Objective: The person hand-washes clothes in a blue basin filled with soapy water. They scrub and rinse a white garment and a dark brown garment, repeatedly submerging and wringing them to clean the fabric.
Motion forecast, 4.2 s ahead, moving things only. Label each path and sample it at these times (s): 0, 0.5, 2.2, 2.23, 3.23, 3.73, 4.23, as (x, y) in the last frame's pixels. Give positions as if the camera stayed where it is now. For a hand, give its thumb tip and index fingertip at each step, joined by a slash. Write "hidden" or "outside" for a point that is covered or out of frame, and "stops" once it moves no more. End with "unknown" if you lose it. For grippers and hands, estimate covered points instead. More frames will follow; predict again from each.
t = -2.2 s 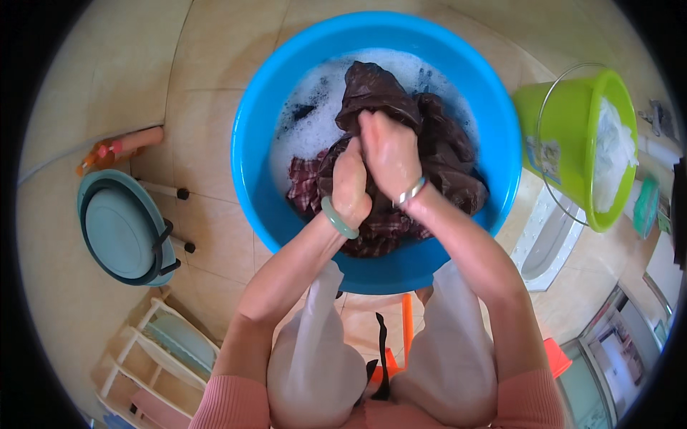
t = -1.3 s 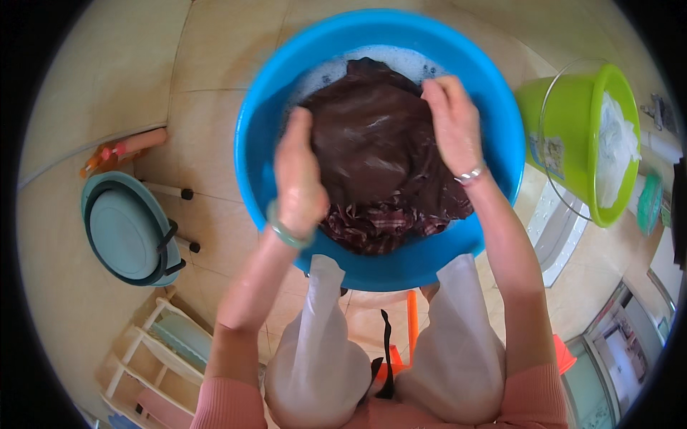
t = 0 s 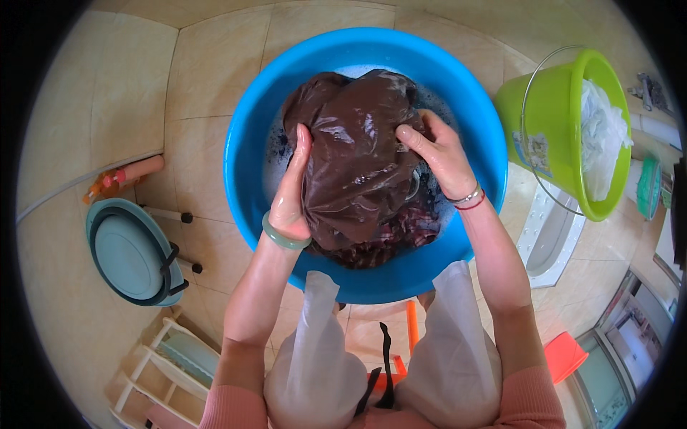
left hand: (293, 126)/(344, 122) (312, 137)/(341, 134) (315, 130)/(344, 109) (337, 144)/(345, 112) (381, 148)/(380, 152) (317, 129)/(326, 128) (320, 136)/(356, 129)
right hand: (396, 135)/(400, 125) (451, 113)/(437, 106) (402, 165)/(410, 158) (415, 158)/(423, 153) (437, 133)/(431, 130) (447, 150)/(449, 144) (403, 165)/(401, 161)

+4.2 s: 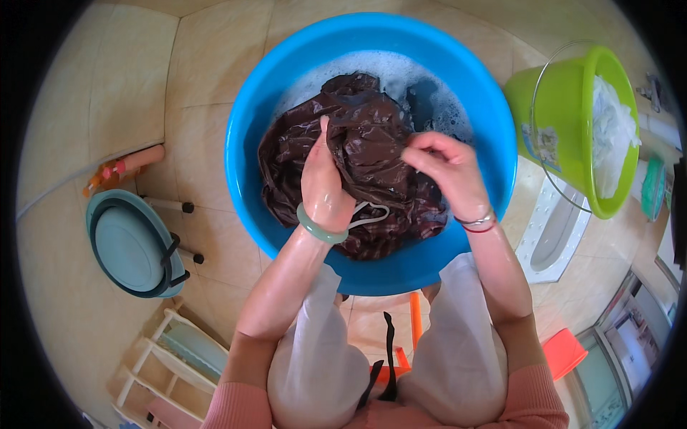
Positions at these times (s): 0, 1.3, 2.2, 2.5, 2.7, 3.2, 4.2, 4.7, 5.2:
dark brown garment: (352, 150) (370, 155) (363, 162) (364, 154) (347, 151) (348, 154) (344, 148) (340, 153) (360, 160)
left hand: (325, 122)/(363, 115) (382, 156)/(395, 149) (329, 172)/(315, 159) (344, 151)/(329, 142) (335, 105)/(351, 117) (350, 142)/(361, 150) (347, 159)/(359, 148) (347, 154)/(361, 152) (347, 154)/(366, 154)
right hand: (411, 153)/(409, 149) (463, 125)/(456, 121) (454, 166)/(480, 127) (430, 144)/(441, 108) (385, 193)/(368, 155) (331, 187)/(346, 192) (334, 180)/(338, 176) (343, 156)/(352, 159) (373, 125)/(378, 128)

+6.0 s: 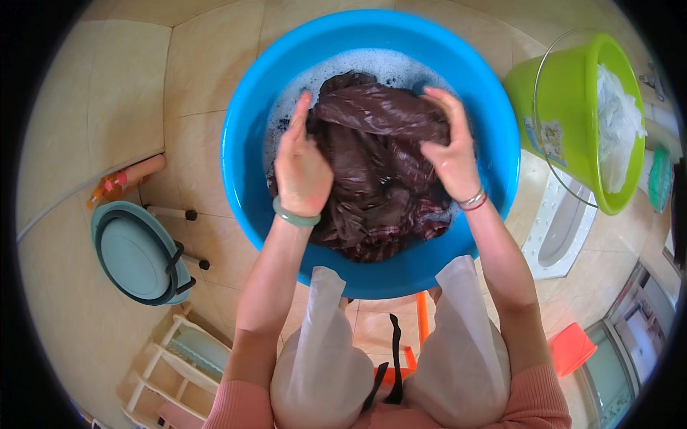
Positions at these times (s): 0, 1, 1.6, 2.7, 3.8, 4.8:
dark brown garment: (367, 150) (322, 150) (332, 156) (323, 152) (324, 148) (348, 193)
left hand: (306, 121)/(312, 93) (347, 131)/(355, 140) (356, 144)/(365, 145) (351, 146)/(364, 148) (348, 133)/(354, 148) (367, 137)/(355, 118)
right hand: (416, 147)/(413, 111) (342, 152)/(355, 158) (369, 122)/(378, 136) (353, 158)/(363, 159) (342, 177)/(348, 176) (410, 145)/(395, 125)

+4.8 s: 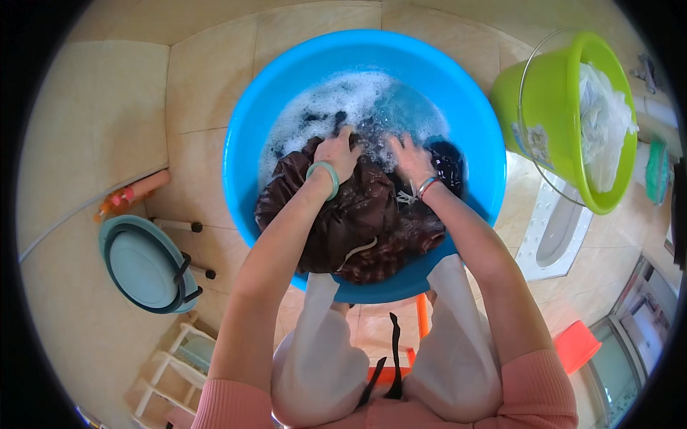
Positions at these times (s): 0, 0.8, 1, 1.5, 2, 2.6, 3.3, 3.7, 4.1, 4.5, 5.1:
dark brown garment: (343, 204) (343, 203) (349, 208) (358, 202) (351, 200) (343, 211) (350, 206) (338, 212) (360, 190) (349, 203) (342, 213)
left hand: (359, 149)/(347, 132) (369, 160)/(348, 135) (379, 170)/(351, 150) (370, 165)/(346, 153) (328, 118)/(342, 114) (325, 115)/(346, 114) (324, 112)/(339, 103) (327, 104)/(348, 106) (330, 111)/(348, 107) (325, 109)/(337, 105) (307, 117)/(330, 116)
right hand: (402, 155)/(386, 136) (402, 180)/(397, 159) (404, 175)/(400, 157) (393, 118)/(388, 106) (360, 138)/(356, 130) (309, 149)/(315, 148) (340, 150)/(331, 146) (279, 166)/(297, 165) (367, 97)/(375, 95) (335, 137)/(340, 127) (295, 152)/(308, 155)

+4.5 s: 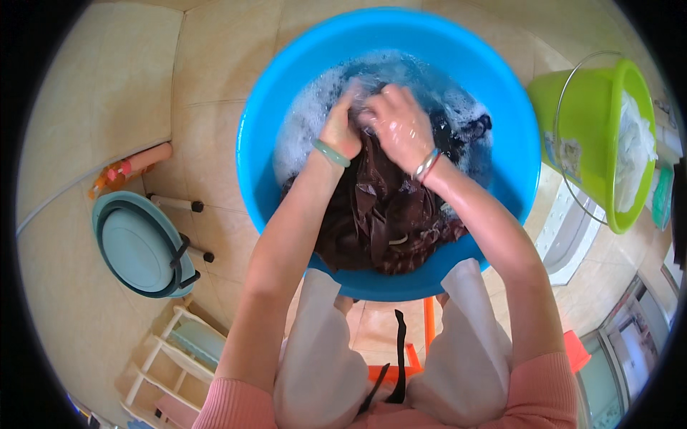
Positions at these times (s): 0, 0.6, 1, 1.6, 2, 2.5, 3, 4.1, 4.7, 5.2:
dark brown garment: (376, 193) (374, 205) (378, 178) (378, 191) (372, 203) (383, 180) (370, 187) (374, 161) (394, 163) (395, 164)
left hand: (359, 88)/(371, 86) (344, 93)/(370, 96) (350, 91)/(361, 86) (356, 78)/(373, 84) (343, 98)/(363, 83) (350, 94)/(353, 93) (350, 87)/(377, 87) (350, 112)/(377, 115) (377, 129)/(392, 129) (374, 135)/(391, 135)
right hand: (370, 120)/(378, 110) (330, 131)/(345, 136) (407, 92)/(419, 88) (321, 177)/(336, 168) (350, 111)/(360, 115) (410, 104)/(415, 102) (302, 169)/(320, 165) (360, 164)/(364, 153) (384, 101)/(391, 117) (382, 102)/(392, 119)

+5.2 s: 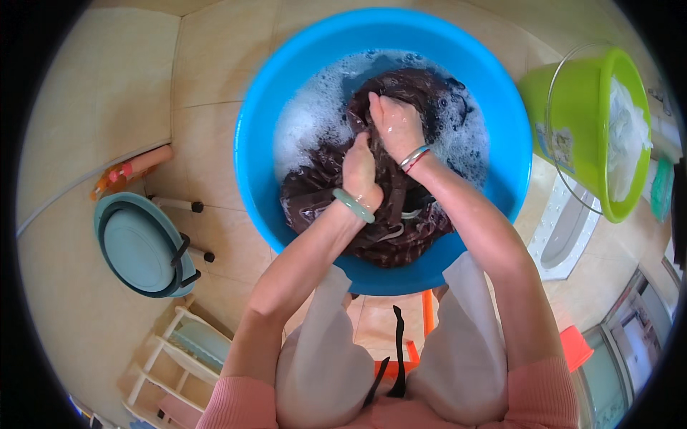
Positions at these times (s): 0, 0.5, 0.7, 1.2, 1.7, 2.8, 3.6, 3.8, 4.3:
dark brown garment: (381, 161) (369, 165) (368, 160) (376, 156) (364, 142) (376, 144) (372, 170) (382, 164) (376, 141)
left hand: (359, 133)/(376, 132) (348, 132)/(365, 129) (345, 134)/(366, 127) (342, 113)/(363, 110) (344, 137)/(344, 130) (359, 137)/(373, 139) (320, 210)/(293, 194) (329, 185)/(319, 189) (345, 113)/(347, 116)
right hand: (364, 101)/(375, 117) (343, 129)/(356, 140) (340, 134)/(353, 140) (377, 98)/(384, 104) (409, 135)/(421, 130) (372, 126)/(378, 139) (381, 170)/(389, 139) (409, 168)/(427, 168) (409, 135)/(418, 104)

